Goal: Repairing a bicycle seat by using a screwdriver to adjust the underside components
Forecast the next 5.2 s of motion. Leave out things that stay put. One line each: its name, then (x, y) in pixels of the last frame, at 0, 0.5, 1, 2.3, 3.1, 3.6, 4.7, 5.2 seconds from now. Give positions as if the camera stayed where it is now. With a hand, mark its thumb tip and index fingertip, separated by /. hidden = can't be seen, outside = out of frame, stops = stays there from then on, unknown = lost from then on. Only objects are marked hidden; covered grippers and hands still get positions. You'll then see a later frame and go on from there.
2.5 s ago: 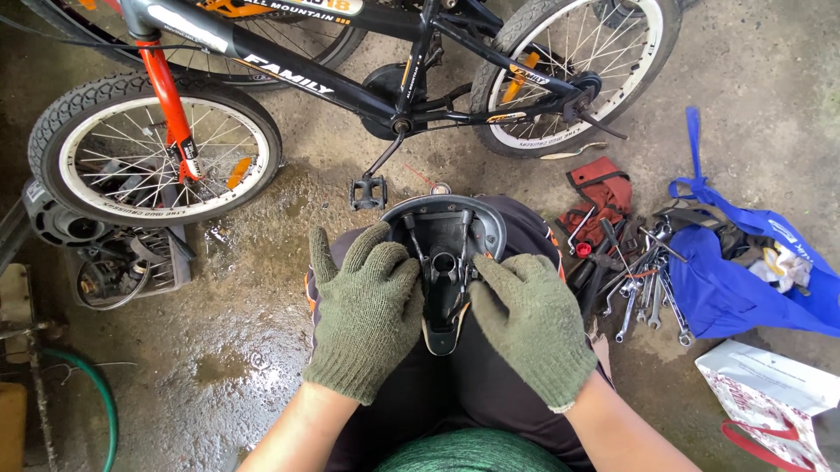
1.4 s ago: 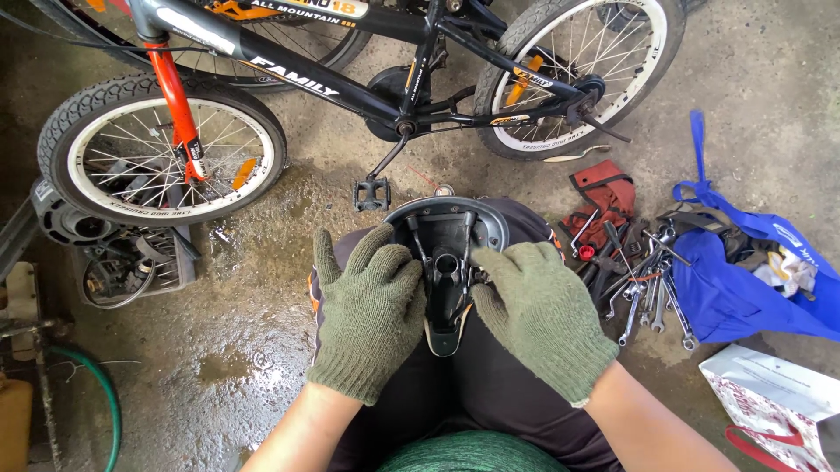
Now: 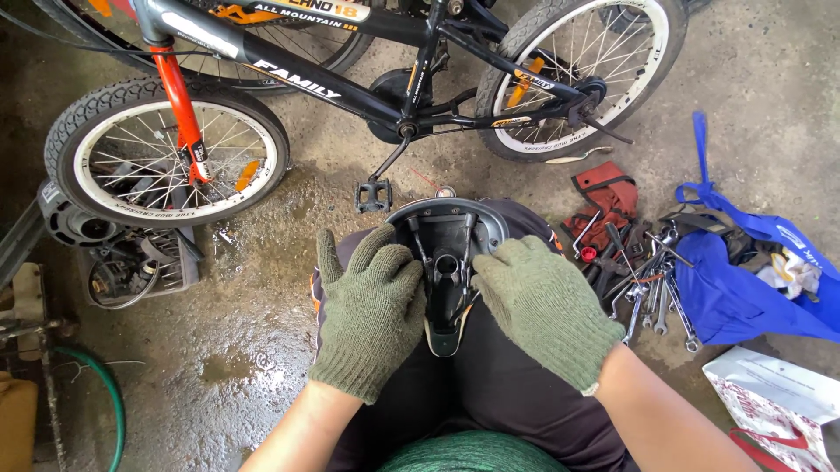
right hand: (478, 285)/(477, 261) (478, 283)/(478, 266) (481, 283)/(477, 261) (490, 308)/(480, 260) (487, 303)/(474, 250) (477, 303)/(467, 254) (470, 280)/(473, 257) (477, 282)/(479, 259)

